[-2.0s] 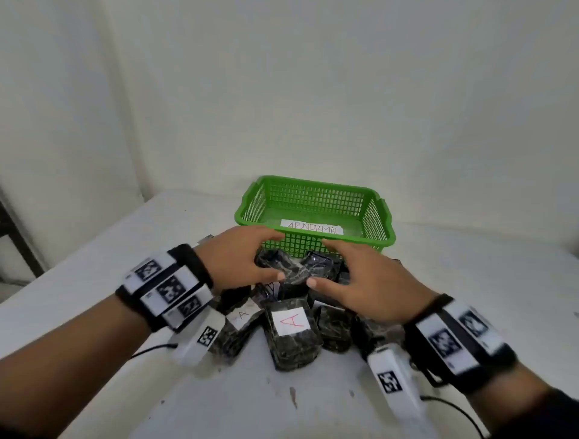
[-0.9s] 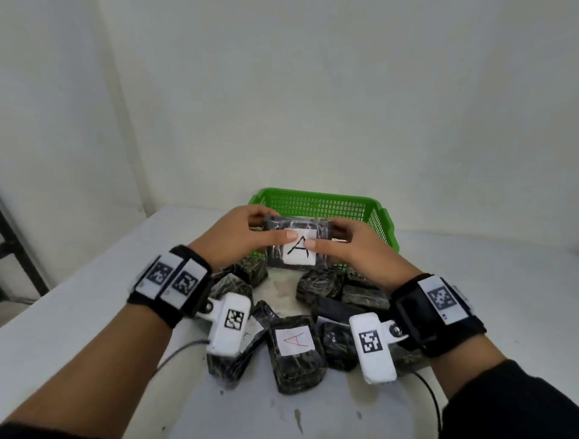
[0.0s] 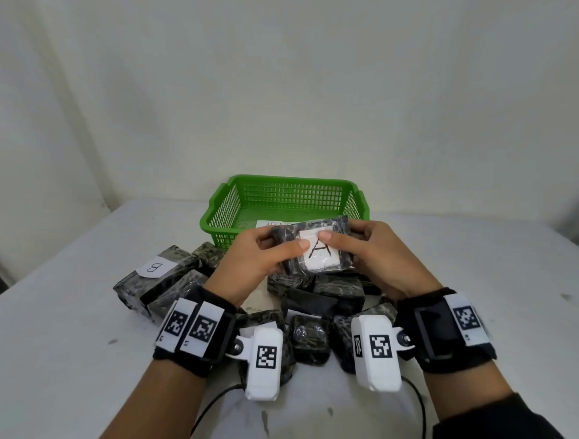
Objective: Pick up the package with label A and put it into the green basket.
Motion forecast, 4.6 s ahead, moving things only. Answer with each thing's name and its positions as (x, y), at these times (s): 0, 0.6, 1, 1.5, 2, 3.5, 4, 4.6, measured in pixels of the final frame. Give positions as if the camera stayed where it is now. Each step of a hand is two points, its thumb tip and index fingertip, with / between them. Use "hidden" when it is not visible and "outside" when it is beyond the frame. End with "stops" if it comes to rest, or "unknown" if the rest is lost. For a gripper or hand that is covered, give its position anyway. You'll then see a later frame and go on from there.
left hand: (311, 244)/(304, 234) (311, 264)/(304, 239) (301, 272)/(296, 227) (299, 252)/(300, 242) (301, 252)/(303, 242) (310, 270)/(300, 233) (308, 258)/(300, 224) (300, 260)/(298, 231)
right hand: (321, 236)/(317, 229) (319, 246)/(319, 224) (331, 235)/(316, 237) (309, 247)/(315, 235) (313, 251)/(319, 233) (322, 252)/(324, 226) (319, 250)/(321, 225) (320, 266)/(322, 226)

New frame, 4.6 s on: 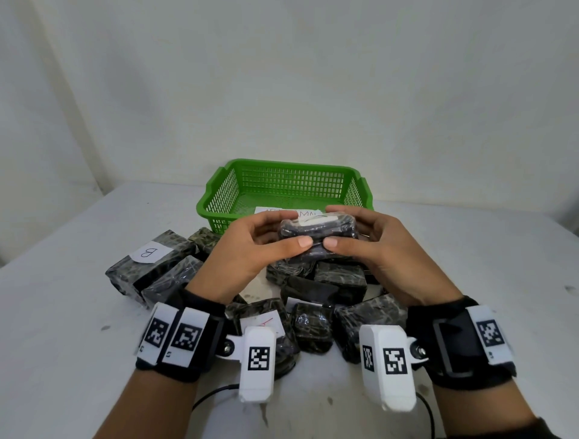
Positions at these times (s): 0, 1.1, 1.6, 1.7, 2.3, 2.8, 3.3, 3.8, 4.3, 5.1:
left hand: (303, 246)/(300, 216) (310, 253)/(302, 208) (315, 242)/(306, 212) (309, 236)/(306, 217) (308, 253)/(302, 218) (304, 253)/(295, 209) (314, 245)/(300, 200) (314, 262)/(299, 199) (302, 247)/(293, 205) (302, 257)/(292, 205)
right hand: (323, 252)/(325, 212) (332, 239)/(331, 197) (322, 234)/(316, 216) (317, 237)/(315, 213) (325, 239)/(322, 207) (319, 242)/(322, 204) (322, 240)/(327, 205) (323, 236)/(321, 214) (325, 245)/(323, 205) (315, 248)/(317, 208)

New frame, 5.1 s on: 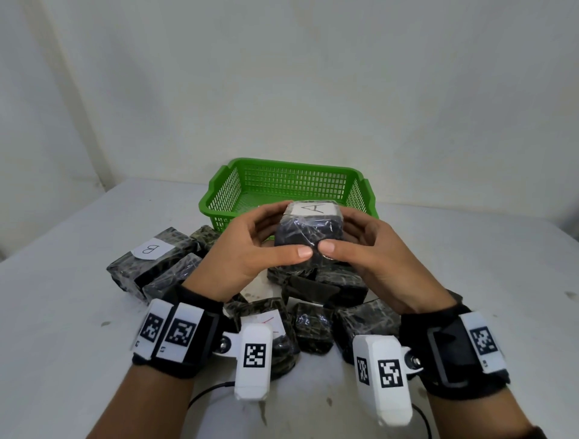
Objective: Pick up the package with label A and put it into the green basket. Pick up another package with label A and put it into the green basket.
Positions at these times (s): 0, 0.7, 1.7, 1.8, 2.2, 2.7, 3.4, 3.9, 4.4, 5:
dark wrapped package with black A label: (309, 233) (321, 222) (273, 177) (270, 178) (263, 188) (256, 187) stops
dark wrapped package with black A label: (172, 277) (172, 277) (172, 277) (172, 277) (172, 277) (172, 277) (172, 277) (172, 277) (199, 262) (206, 248)
left hand: (305, 256)/(295, 204) (303, 224)/(299, 219) (241, 163)/(237, 161) (238, 176)/(233, 174) (234, 175)/(229, 172) (232, 177)/(225, 173) (225, 136)/(211, 120) (201, 219)/(198, 183) (183, 279)/(182, 259) (193, 266)/(184, 257)
right hand: (318, 247)/(319, 208) (332, 218)/(331, 206) (273, 163)/(279, 173) (272, 166)/(278, 174) (269, 178)/(277, 183) (265, 178)/(270, 182) (238, 139)/(270, 115) (187, 211)/(226, 161) (198, 286)/(198, 236) (200, 273)/(199, 232)

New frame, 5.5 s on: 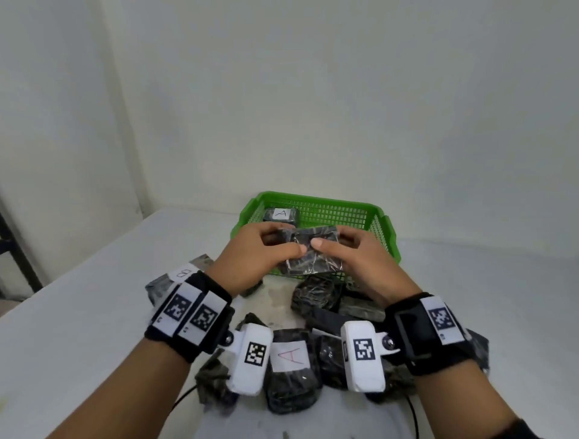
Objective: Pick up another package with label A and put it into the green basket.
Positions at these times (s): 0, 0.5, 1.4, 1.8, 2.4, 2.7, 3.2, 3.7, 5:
dark wrapped package with black A label: (309, 250) (336, 236) (350, 260) (350, 262) (345, 263) (347, 263) (347, 259) (351, 267) (354, 266)
left hand: (307, 247)/(302, 231) (343, 243)/(337, 238) (357, 267)/(347, 246) (344, 283)/(345, 239) (343, 260)/(339, 247) (343, 260)/(339, 249) (345, 276)/(341, 237) (362, 265)/(346, 246) (356, 266)/(348, 254)
right hand: (309, 243)/(313, 238) (357, 245)/(359, 232) (360, 258)/(365, 234) (365, 259)/(357, 260) (354, 267)/(356, 247) (352, 267)/(355, 247) (374, 253)/(353, 257) (361, 261)/(358, 249) (373, 260)/(360, 253)

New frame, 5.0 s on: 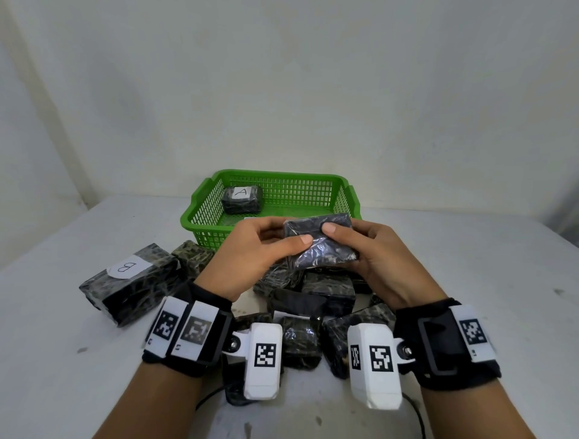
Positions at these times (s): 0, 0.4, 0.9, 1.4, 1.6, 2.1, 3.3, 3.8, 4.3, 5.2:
dark wrapped package with black A label: (319, 241) (316, 236) (317, 231) (317, 233) (319, 238) (315, 236) (317, 233) (321, 240) (313, 235) (317, 227)
left hand: (312, 240)/(306, 228) (305, 241)/(301, 223) (310, 254)/(302, 216) (315, 235)/(303, 215) (310, 236)/(304, 221) (308, 236)/(305, 221) (319, 265)/(303, 197) (316, 240)/(302, 212) (304, 232)/(303, 215) (305, 220)/(313, 224)
right hand: (330, 232)/(319, 226) (329, 241)/(327, 222) (339, 211)/(326, 203) (317, 236)/(315, 219) (328, 217)/(317, 219) (318, 237)/(318, 218) (325, 230)/(314, 226) (327, 236)/(317, 217) (327, 243)/(315, 220) (316, 227)/(326, 220)

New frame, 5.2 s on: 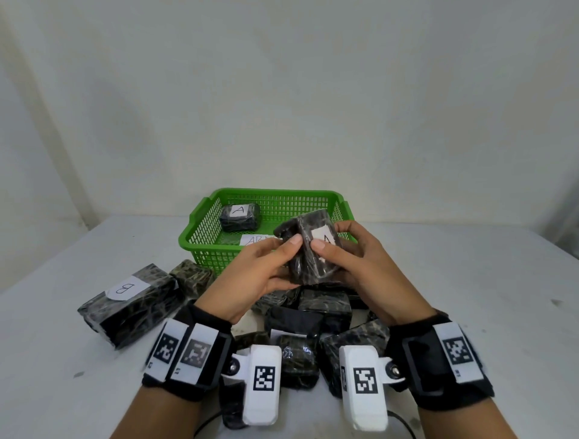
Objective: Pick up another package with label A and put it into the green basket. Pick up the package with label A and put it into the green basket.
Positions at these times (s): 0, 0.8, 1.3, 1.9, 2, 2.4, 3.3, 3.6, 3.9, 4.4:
dark wrapped package with black A label: (309, 246) (259, 224) (227, 230) (211, 229) (213, 229) (212, 230) (200, 231) stops
dark wrapped package with red A label: (235, 387) (235, 387) (235, 387) (235, 387) (235, 387) (235, 387) (235, 387) (235, 387) (235, 387) (219, 405)
left hand: (299, 239)/(307, 242) (237, 190)/(245, 226) (199, 223)/(200, 228) (198, 220)/(200, 222) (199, 220)/(201, 222) (198, 223)/(201, 226) (246, 251)/(236, 240) (259, 303)/(252, 276) (250, 321)/(249, 301) (217, 388)/(261, 337)
right hand: (309, 246)/(320, 237) (266, 213)/(265, 222) (242, 225)/(244, 228) (220, 228)/(228, 231) (220, 229)/(231, 231) (222, 223)/(234, 228) (249, 242)/(275, 201) (267, 294)/(287, 235) (238, 343)/(258, 284) (216, 410)/(251, 336)

